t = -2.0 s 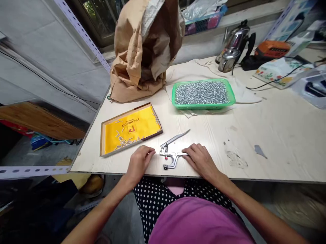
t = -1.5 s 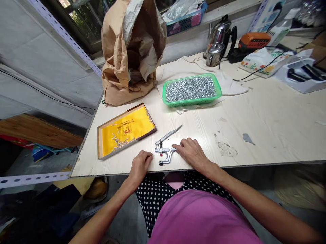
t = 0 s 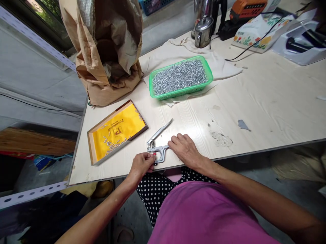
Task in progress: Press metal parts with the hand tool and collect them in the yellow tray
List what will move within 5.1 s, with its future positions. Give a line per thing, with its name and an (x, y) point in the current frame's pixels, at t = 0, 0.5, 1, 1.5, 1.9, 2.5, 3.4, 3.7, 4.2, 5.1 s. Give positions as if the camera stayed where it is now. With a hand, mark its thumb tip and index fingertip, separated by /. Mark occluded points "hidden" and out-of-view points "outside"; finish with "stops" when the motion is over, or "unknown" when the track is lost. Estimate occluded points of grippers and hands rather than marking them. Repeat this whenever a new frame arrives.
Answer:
silver hand press pliers: (159, 146) (160, 148) (159, 147) (166, 148) (170, 144) (158, 147) (155, 152) (147, 159) (152, 156) (156, 154)
left hand: (158, 156)/(155, 160) (159, 157)/(156, 161) (158, 157)/(155, 162) (173, 150)/(170, 135) (173, 148)/(170, 144) (179, 161)/(175, 147) (163, 190)/(166, 183) (103, 140)/(107, 139) (107, 138)/(111, 139) (150, 161)/(149, 164)
right hand: (172, 145)/(171, 147) (174, 154)/(164, 132) (172, 148)/(168, 133) (175, 151)/(170, 137) (176, 145)/(178, 142) (174, 150)/(167, 138) (150, 166)/(153, 164) (143, 152)/(142, 156) (156, 89)/(152, 84) (166, 154)/(169, 156)

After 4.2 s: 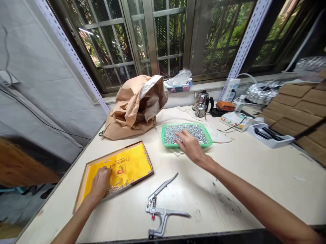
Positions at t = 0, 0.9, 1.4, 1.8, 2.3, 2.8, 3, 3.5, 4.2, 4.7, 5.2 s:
silver hand press pliers: (162, 210) (162, 209) (162, 207) (160, 203) (161, 205) (160, 204) (161, 204) (169, 204) (174, 200) (173, 198) (157, 204)
left hand: (108, 174)/(111, 177) (157, 219)/(151, 224) (160, 218)/(152, 227) (160, 218)/(150, 229) (162, 220)/(152, 230) (160, 220)/(150, 230) (155, 217)/(147, 232) (174, 212)/(172, 190) (182, 207)/(175, 203) (181, 200)/(174, 199) (184, 227)/(185, 211)
right hand: (176, 141)/(172, 136) (173, 212)/(175, 216) (174, 208)/(174, 213) (172, 202)/(172, 206) (175, 214)/(165, 183) (176, 210)/(165, 179) (176, 208)/(171, 187) (178, 211)/(173, 194) (179, 205)/(182, 202) (178, 200)/(180, 197) (175, 178)/(176, 179)

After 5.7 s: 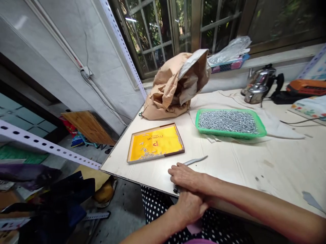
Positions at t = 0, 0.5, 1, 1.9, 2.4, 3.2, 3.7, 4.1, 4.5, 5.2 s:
silver hand press pliers: (183, 174) (185, 177) (185, 177) (185, 175) (185, 176) (186, 177) (187, 175) (188, 176) (201, 179) (201, 173)
left hand: (208, 202)/(209, 189) (159, 145)/(162, 145) (147, 135)/(149, 137) (169, 175)/(171, 176) (182, 178)/(178, 180) (182, 185)/(177, 188) (182, 184)/(177, 188) (185, 182)/(182, 181) (199, 187)/(203, 169) (201, 177)/(197, 172)
right hand: (176, 184)/(177, 185) (208, 117)/(210, 117) (204, 157)/(201, 157) (197, 182)/(198, 184) (199, 182)/(197, 185) (197, 186)/(197, 177) (200, 187)/(196, 163) (200, 184)/(201, 175) (206, 192)/(203, 172) (206, 175)/(206, 174)

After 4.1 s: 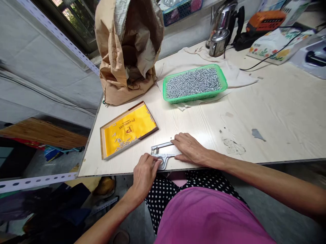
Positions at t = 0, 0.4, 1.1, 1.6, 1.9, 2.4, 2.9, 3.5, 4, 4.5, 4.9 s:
silver hand press pliers: (163, 153) (174, 151) (173, 146) (160, 151) (157, 154) (159, 153) (154, 149) (162, 154) (161, 154) (162, 153) (163, 152)
left hand: (160, 160)/(159, 159) (175, 158)/(176, 141) (175, 149)/(172, 145) (190, 169)/(187, 153) (192, 173)/(187, 156) (163, 157)/(165, 150) (111, 126)/(116, 128) (130, 148)/(134, 147) (140, 156)/(143, 155) (157, 158)/(156, 161) (158, 160)/(157, 164)
right hand: (175, 155)/(175, 147) (181, 160)/(176, 144) (179, 146)/(179, 144) (175, 132)/(176, 131) (161, 152)/(160, 151) (139, 132)/(138, 136) (169, 110)/(165, 112) (174, 156)/(173, 157) stops

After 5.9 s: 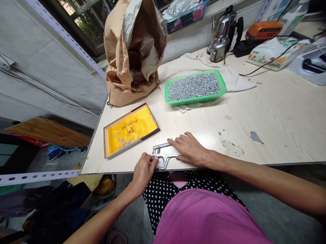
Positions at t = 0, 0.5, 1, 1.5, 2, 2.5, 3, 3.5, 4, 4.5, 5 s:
silver hand press pliers: (164, 153) (176, 151) (175, 147) (161, 147) (160, 147) (156, 153) (158, 154) (159, 156) (160, 155) (163, 154) (164, 153)
left hand: (159, 159)/(157, 162) (177, 158)/(178, 143) (180, 149)/(177, 148) (185, 164)/(186, 152) (150, 162)/(154, 158) (130, 138)/(130, 142) (136, 155)/(137, 155) (151, 172)/(154, 171) (153, 173)/(156, 173) (153, 155)/(154, 157) (160, 157)/(156, 165)
right hand: (177, 156)/(168, 141) (184, 158)/(182, 147) (181, 147)/(182, 146) (178, 131)/(179, 130) (154, 159)/(156, 159) (151, 162)/(152, 160) (153, 146)/(151, 147) (156, 156)/(156, 155) (144, 152)/(145, 152) (178, 103)/(177, 102) (177, 157)/(178, 156)

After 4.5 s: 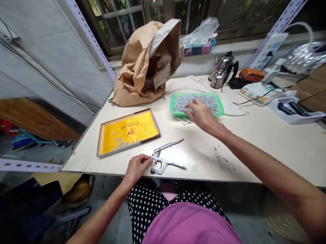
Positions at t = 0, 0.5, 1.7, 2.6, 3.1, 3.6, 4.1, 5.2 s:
silver hand press pliers: (162, 159) (163, 159) (164, 160) (176, 153) (164, 153) (160, 158) stops
small metal pin: (153, 160) (155, 165) (155, 169) hidden hidden hidden hidden hidden
left hand: (153, 159)/(152, 161) (159, 163)/(153, 170) (157, 167)/(152, 173) (180, 159)/(177, 156) (181, 164)/(182, 153) (189, 180)/(186, 166) (134, 140)/(137, 139) (142, 164)/(145, 167)
right hand: (185, 114)/(185, 113) (175, 165)/(176, 165) (176, 167)/(174, 146) (181, 158)/(181, 157) (180, 154)/(180, 146) (161, 158)/(162, 158) (158, 131)/(155, 133) (169, 160)/(168, 160)

